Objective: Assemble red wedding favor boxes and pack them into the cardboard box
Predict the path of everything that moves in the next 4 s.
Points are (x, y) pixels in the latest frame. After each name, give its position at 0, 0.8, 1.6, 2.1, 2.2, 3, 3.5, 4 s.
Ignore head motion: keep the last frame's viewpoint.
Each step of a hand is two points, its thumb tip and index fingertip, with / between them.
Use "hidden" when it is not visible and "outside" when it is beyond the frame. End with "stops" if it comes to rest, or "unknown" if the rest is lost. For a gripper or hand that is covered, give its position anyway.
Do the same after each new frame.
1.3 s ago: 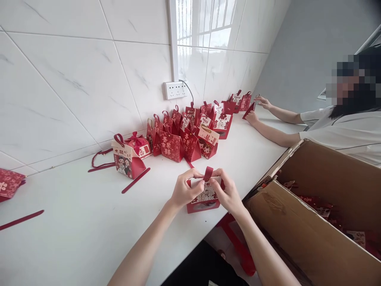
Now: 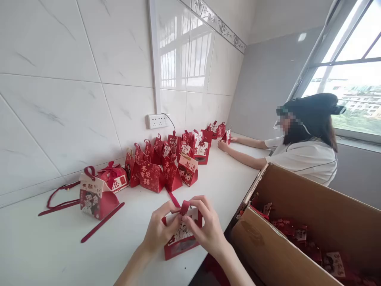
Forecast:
red wedding favor box with window and ribbon loop: (182, 236) (182, 235) (185, 228) (184, 234) (184, 232) (194, 226) (199, 267) (198, 271)
left hand: (181, 211)/(179, 218) (183, 212)/(181, 217) (183, 211)/(177, 219) (184, 211)/(181, 218) (185, 212)/(183, 216) (196, 231)/(199, 208) (197, 223)/(194, 211) (199, 229)/(194, 231)

